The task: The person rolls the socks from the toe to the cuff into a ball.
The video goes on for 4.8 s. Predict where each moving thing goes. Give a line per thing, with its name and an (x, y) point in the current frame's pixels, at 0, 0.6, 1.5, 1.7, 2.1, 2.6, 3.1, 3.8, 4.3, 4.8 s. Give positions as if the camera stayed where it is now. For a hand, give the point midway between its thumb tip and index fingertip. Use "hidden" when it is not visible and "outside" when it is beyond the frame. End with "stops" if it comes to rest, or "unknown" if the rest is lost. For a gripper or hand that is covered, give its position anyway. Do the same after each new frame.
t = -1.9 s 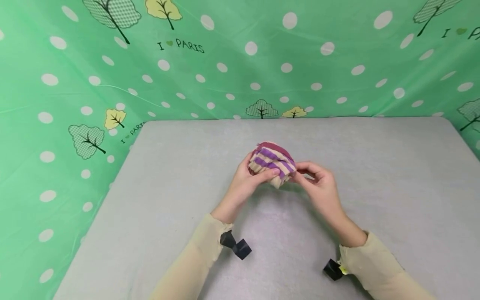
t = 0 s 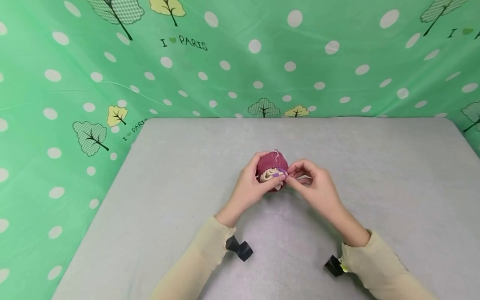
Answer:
maroon and purple striped socks: (272, 169) (271, 171) (277, 175) (274, 175) (278, 174) (278, 171) (276, 173) (275, 174) (279, 176) (283, 179)
right hand: (285, 176) (287, 178) (286, 177) (283, 185) (289, 178) (289, 174) (290, 175) (286, 187) (294, 186) (282, 180)

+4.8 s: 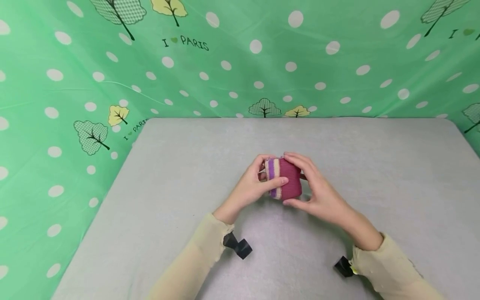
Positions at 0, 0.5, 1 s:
maroon and purple striped socks: (283, 178) (287, 175) (285, 159)
left hand: (279, 170) (279, 174) (279, 156)
right hand: (283, 180) (287, 176) (284, 158)

